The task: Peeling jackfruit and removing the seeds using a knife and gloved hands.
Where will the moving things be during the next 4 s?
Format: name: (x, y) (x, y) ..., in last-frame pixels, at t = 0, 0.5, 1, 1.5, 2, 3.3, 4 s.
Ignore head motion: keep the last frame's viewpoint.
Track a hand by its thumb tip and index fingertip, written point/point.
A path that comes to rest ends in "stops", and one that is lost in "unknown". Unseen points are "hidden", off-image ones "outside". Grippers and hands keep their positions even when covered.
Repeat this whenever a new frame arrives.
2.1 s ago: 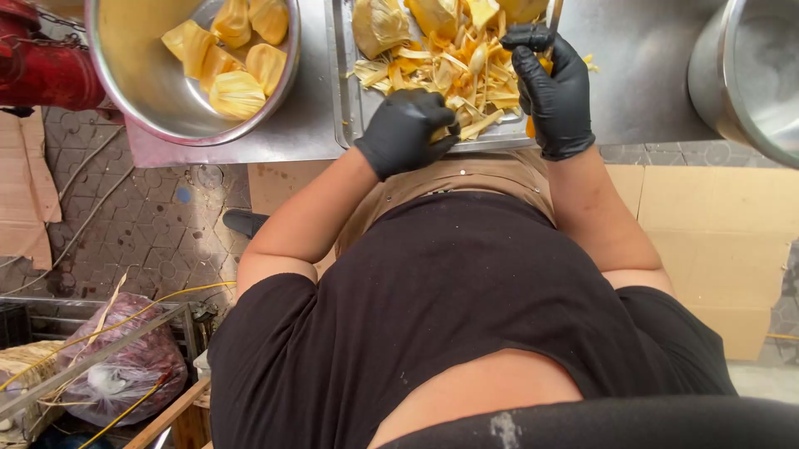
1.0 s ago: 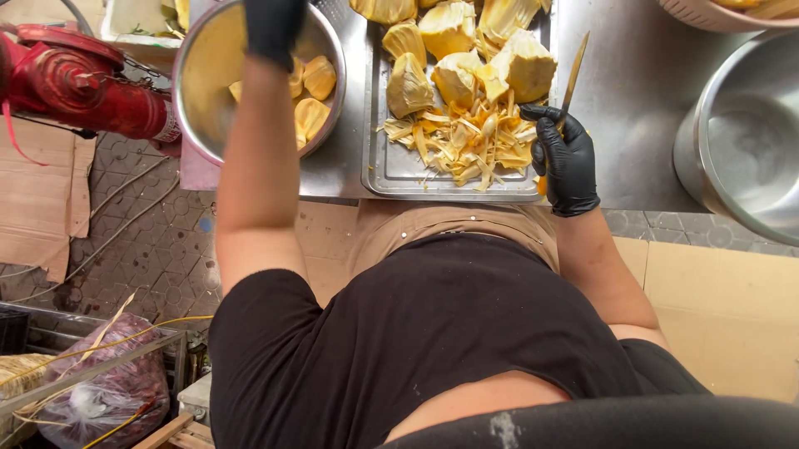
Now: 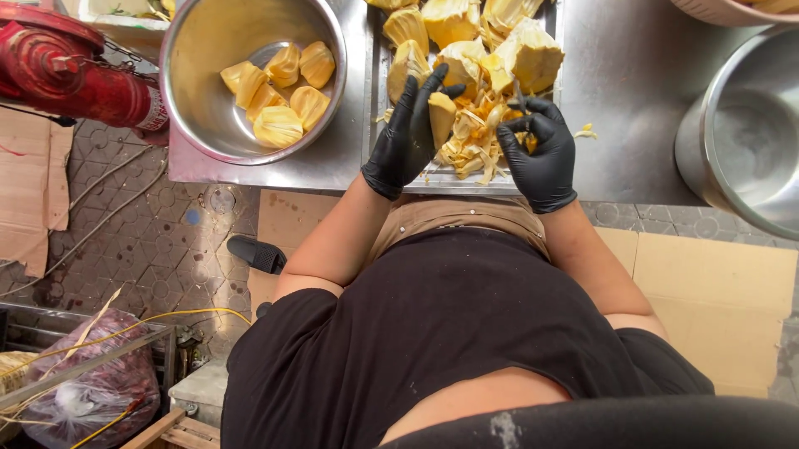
knife with orange handle: (523, 115) (535, 117) (514, 123) (504, 122) (486, 136) (526, 115) (485, 130)
tapered jackfruit pod: (441, 117) (474, 121) (451, 101) (426, 88) (449, 123) (453, 154) (289, 87)
left hand: (409, 78)/(446, 65) (467, 130)/(472, 77) (439, 102)/(465, 78) (428, 108)/(409, 57) (437, 119)/(458, 105) (458, 149)/(478, 127) (445, 163)/(430, 98)
right hand: (498, 131)/(507, 123) (499, 135)/(497, 116) (478, 138)/(483, 123) (491, 141)/(503, 109) (496, 153)/(496, 108) (528, 116)/(522, 100) (493, 137)/(482, 121)

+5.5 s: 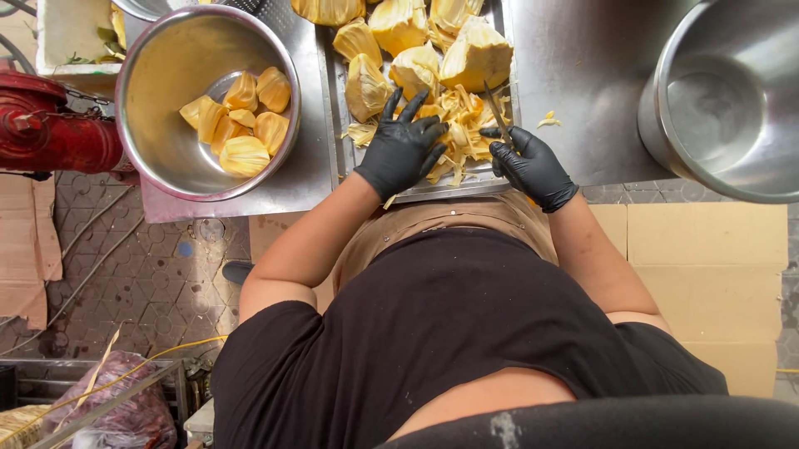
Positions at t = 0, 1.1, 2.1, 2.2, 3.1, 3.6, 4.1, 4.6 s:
knife with orange handle: (502, 127) (499, 132) (451, 139) (453, 138) (459, 123) (462, 123) (480, 117) (488, 125)
slim jackfruit pod: hidden outside (416, 141) (418, 142) (420, 137) (409, 129) (415, 133) (381, 104)
left hand: (442, 147)/(438, 128) outside (426, 150)/(425, 124) (424, 151)/(428, 126) (429, 153)/(424, 130) (419, 139)/(408, 103) (426, 148)/(412, 105) (364, 111)/(392, 96)
right hand: (492, 148)/(480, 133) (476, 138)/(487, 88) (453, 155)/(440, 118) (455, 151)/(440, 120) (468, 131)/(457, 129) (463, 135)/(453, 110) (457, 136)/(457, 134) (466, 134)/(471, 136)

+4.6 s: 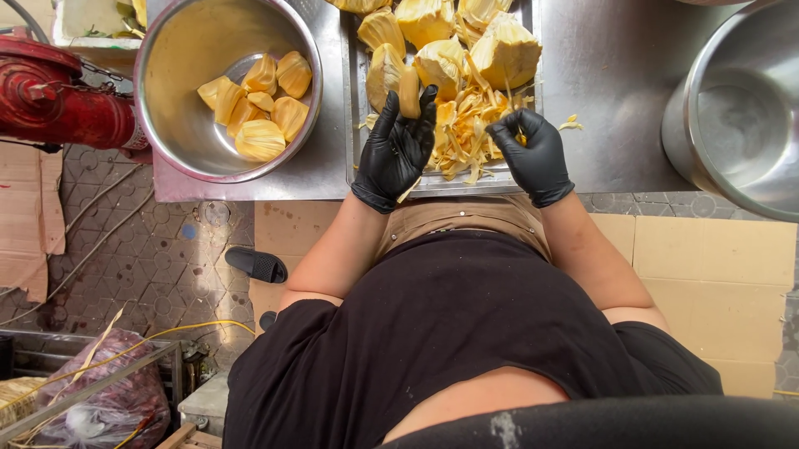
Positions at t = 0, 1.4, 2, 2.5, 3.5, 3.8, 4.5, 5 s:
knife with orange handle: (516, 122) (522, 117) (479, 150) (463, 146) (549, 100) (485, 106) (452, 153) (449, 145)
slim jackfruit pod: (408, 92) (280, 145) stops
plump jackfruit pod: hidden outside (443, 128) (452, 153) (409, 106) (410, 116) (434, 122) (443, 129)
left hand: (391, 97)/(420, 85) outside (453, 150)/(451, 102) (460, 174)/(468, 140) (404, 114)/(421, 83) (429, 134)/(420, 91) (449, 141)/(456, 105) (452, 150)/(451, 112)
right hand: (492, 129)/(496, 131) (540, 103)/(516, 82) (488, 164)/(487, 115) (474, 158)/(471, 113) (566, 100)/(536, 96) (489, 136)/(481, 100) (464, 166)/(459, 127) (460, 158)/(465, 106)

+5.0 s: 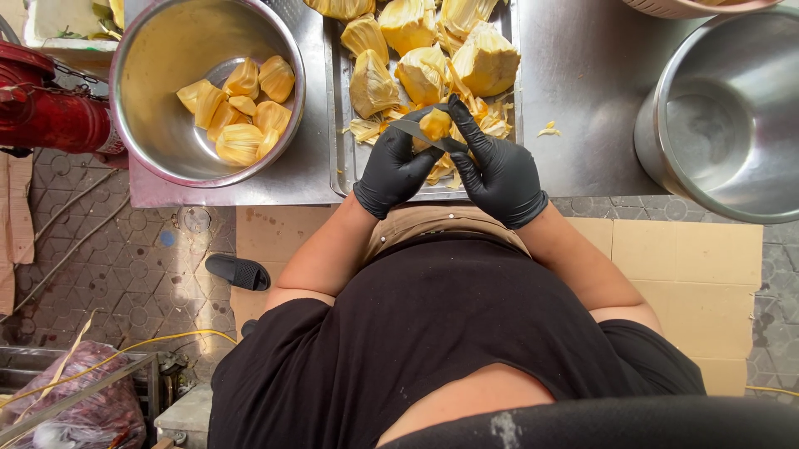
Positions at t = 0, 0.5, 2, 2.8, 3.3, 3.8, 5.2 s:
knife with orange handle: (439, 141) (429, 126) (435, 142) (489, 122) (496, 120) (482, 127) (487, 146)
plump jackfruit pod: (433, 126) (432, 140) (418, 111) (423, 113) (445, 135) (447, 140) (407, 146)
left hand: (442, 147)/(441, 109) (440, 152)/(440, 128) (403, 116)/(418, 95) (428, 133)/(417, 94) (447, 151)/(442, 125) (448, 156)/(447, 131) (434, 154)/(436, 138)
right hand: (451, 155)/(456, 102) (453, 150)/(443, 111) (451, 159)/(442, 118) (469, 140)/(469, 138) (465, 137)/(464, 132) (468, 142)/(467, 143) (455, 154)/(462, 146)

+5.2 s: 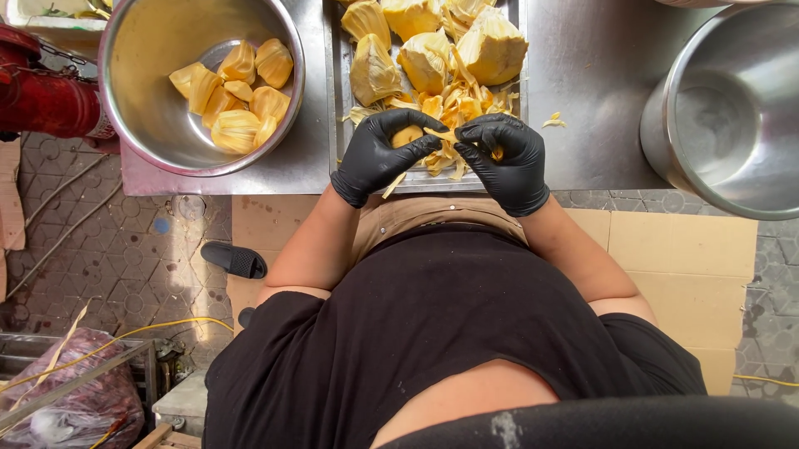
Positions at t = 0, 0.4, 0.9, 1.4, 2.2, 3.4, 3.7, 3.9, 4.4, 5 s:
knife with orange handle: (492, 137) (483, 134) (517, 113) (471, 117) (452, 133) (464, 120) (476, 112) (492, 114) (443, 114) (516, 111)
flat jackfruit pod: hidden hidden hidden (417, 69) (409, 86) (441, 102) (450, 105) (455, 105) (448, 86) (446, 93)
left hand: (436, 145)/(440, 128) (425, 140)/(431, 116) outside (416, 94)/(400, 23) (407, 104)/(387, 43) (452, 118)/(456, 69) (429, 127)/(451, 71) (436, 131)/(453, 86) (436, 113)/(441, 79) (423, 91)/(435, 74)
right hand: (458, 145)/(466, 137) (449, 144)/(451, 134) (481, 130)/(480, 109) (478, 133)/(458, 93) (464, 145)/(443, 118) (453, 120)/(458, 105) (458, 113)/(462, 96) (469, 101)/(469, 86) (442, 123)/(449, 93) (469, 112)/(472, 99)

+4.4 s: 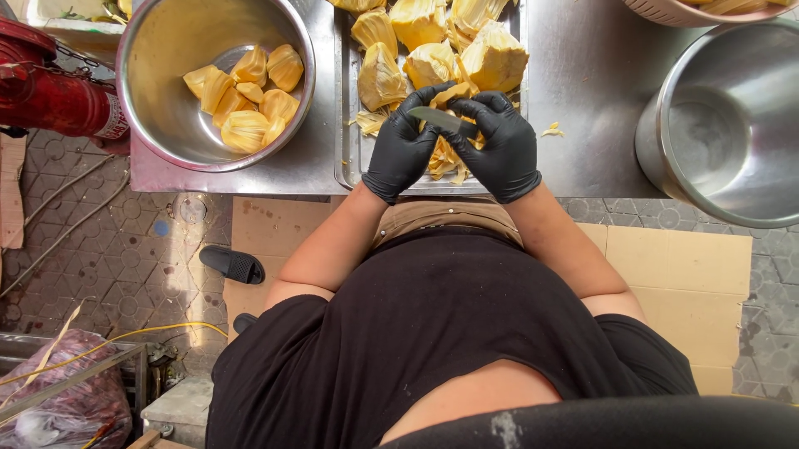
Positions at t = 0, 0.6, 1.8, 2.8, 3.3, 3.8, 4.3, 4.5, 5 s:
knife with orange handle: (449, 122) (519, 122) (515, 105) (540, 95) (544, 114) (566, 112) (564, 127) (537, 155) (486, 134)
fibrous jackfruit chunk: hidden hidden hidden hidden hidden outside outside outside (456, 111)
left hand: (442, 121)/(447, 88) (429, 100)/(440, 84) (388, 181)/(390, 164) (393, 120)/(381, 113) (468, 13)/outside outside outside outside (452, 116)/(452, 87)
right hand: (448, 131)/(456, 102) (473, 121)/(477, 109) (497, 120)/(493, 97) (522, 115)/(524, 90) (512, 143)/(539, 82) (543, 133)/(561, 93) (577, 129)/(557, 102) (539, 129)/(529, 105) (492, 154)/(508, 102)

